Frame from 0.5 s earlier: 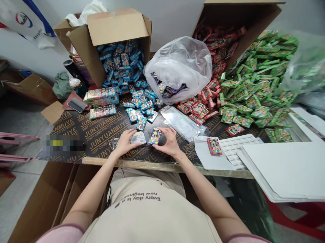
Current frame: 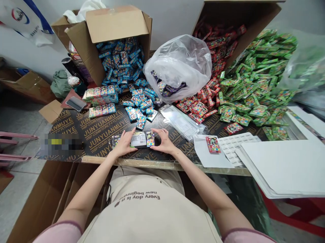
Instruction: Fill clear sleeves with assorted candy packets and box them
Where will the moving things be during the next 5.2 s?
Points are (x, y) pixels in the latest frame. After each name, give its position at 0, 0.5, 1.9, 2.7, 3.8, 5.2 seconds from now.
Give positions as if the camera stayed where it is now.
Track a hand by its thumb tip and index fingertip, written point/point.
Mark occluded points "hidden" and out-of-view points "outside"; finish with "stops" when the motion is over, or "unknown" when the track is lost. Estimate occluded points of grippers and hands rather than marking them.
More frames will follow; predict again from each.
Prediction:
clear sleeve with printed card: (130, 140) (133, 139) (124, 145) (129, 141) (125, 143) (125, 143)
red candy packet: hidden hidden (149, 149) (152, 137) (148, 142) hidden
green candy packet: hidden hidden hidden hidden (247, 119) (161, 137)
left hand: (137, 148)/(137, 127) (139, 145)/(138, 126) (147, 144)/(149, 147) (137, 148)/(135, 130) (133, 151)/(128, 137) (167, 140)/(162, 142)
right hand: (150, 146)/(150, 129) (165, 129)/(169, 118) (147, 159)/(149, 137) (153, 144)/(154, 131) (218, 123)/(235, 116) (163, 150)/(168, 123)

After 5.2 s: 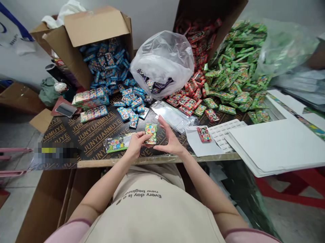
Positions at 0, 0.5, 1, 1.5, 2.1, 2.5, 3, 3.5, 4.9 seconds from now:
clear sleeve with printed card: (121, 143) (121, 143) (121, 143) (121, 143) (125, 144) (125, 141) (125, 142) (126, 142) (132, 137)
green candy packet: (151, 133) (137, 140) (142, 139) (140, 138) (146, 137) (143, 140) (143, 141) (143, 140) (149, 135)
left hand: (155, 135)/(153, 137) (140, 137)/(134, 126) (135, 134)/(134, 127) (142, 137)/(140, 140) (130, 152)/(130, 131) (129, 150)/(130, 130) (129, 149)/(130, 129) (129, 150)/(130, 129) (134, 144)/(135, 123)
right hand: (153, 144)/(156, 119) (143, 154)/(142, 136) (144, 149)/(145, 128) (141, 153)/(148, 125) (147, 142)/(146, 129) (146, 147)/(142, 132) (142, 146)/(135, 134) (141, 146)/(135, 136) (152, 141)/(145, 125)

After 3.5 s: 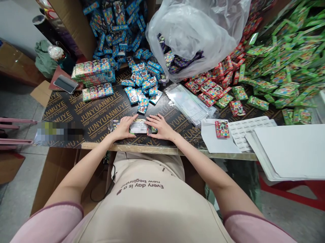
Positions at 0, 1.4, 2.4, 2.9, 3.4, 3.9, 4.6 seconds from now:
clear sleeve with printed card: (131, 126) (141, 124) (146, 122) (163, 127) (168, 132) (172, 135) (174, 135)
green candy packet: (153, 128) (161, 125) (163, 120) hidden hidden hidden hidden
left hand: (136, 137)/(139, 114) (142, 132)/(146, 109) (147, 130)/(148, 103) (156, 115)/(157, 115) (164, 115)/(162, 113) (168, 118)/(165, 118) (168, 121)/(172, 122)
right hand: (149, 135)/(144, 123) (164, 132)/(159, 113) (167, 130)/(168, 105) (169, 102)/(169, 104) (176, 113)/(174, 111) (175, 115)/(175, 116) (203, 114)/(200, 111)

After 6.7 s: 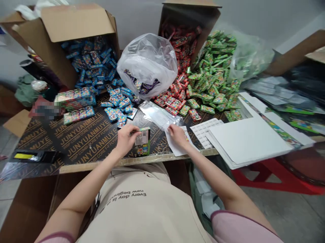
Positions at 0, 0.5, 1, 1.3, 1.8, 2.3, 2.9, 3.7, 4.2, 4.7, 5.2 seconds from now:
clear sleeve with printed card: (142, 141) (136, 144) (134, 144) (139, 142) (126, 143) (120, 138) (130, 138) (128, 140) stops
left hand: (140, 130)/(140, 131) (135, 132)/(136, 133) (139, 132)/(136, 134) (140, 131)/(139, 130) (123, 143)/(123, 135) (133, 137)/(131, 133) (133, 127)/(134, 122) (132, 133)/(134, 133) (131, 131)/(132, 132) (131, 132)/(130, 134) (134, 131)/(131, 132)
right hand: (169, 128)/(168, 130) (135, 131)/(140, 130) (133, 132)/(139, 130) (137, 125)/(138, 119) (182, 126)/(180, 124) (181, 127)/(181, 128) (137, 122)/(138, 113) (142, 133)/(138, 131) (132, 129)/(137, 128) (129, 131)/(135, 130) (130, 130)/(135, 126)

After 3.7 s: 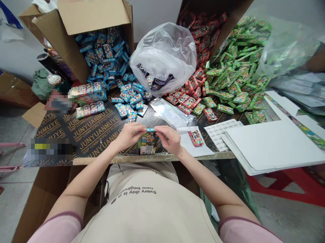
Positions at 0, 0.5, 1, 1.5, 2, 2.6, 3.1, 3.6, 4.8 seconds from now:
clear sleeve with printed card: (148, 141) (147, 141) (146, 141) (147, 141) (114, 113) (89, 107) stops
clear sleeve with printed card: hidden hidden hidden hidden hidden (168, 112) (167, 113) (140, 121) (138, 143)
left hand: (146, 132)/(149, 133) (145, 131)/(147, 132) (146, 132)/(145, 133) (148, 130)/(145, 131) (113, 120)/(114, 116) (97, 113)/(97, 107) (114, 116)/(113, 112) (131, 123)/(139, 115) (140, 135)/(142, 138)
right hand: (157, 133)/(153, 131) (148, 129)/(153, 128) (145, 130)/(150, 129) (145, 129)/(150, 126) (159, 120)/(160, 115) (155, 130)/(155, 123) (160, 119)/(164, 114) (152, 122)/(151, 126) (142, 127)/(144, 115)

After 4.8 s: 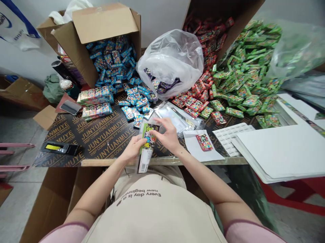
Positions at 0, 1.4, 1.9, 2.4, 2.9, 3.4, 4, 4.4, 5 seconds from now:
clear sleeve with printed card: (147, 146) (149, 140) (140, 153) (143, 148) (152, 133) (122, 138) (116, 140) (120, 138) (129, 139)
blue candy packet: (138, 122) hidden hidden hidden hidden (139, 124) (137, 137) (149, 136) (148, 139)
left hand: (149, 138)/(150, 141) (151, 128)/(155, 124) (151, 137)/(150, 136) (145, 143)/(147, 145) (138, 123)/(138, 120) (111, 138)/(107, 133) (139, 130)/(132, 123) (133, 146)/(130, 125) (135, 148)/(134, 125)

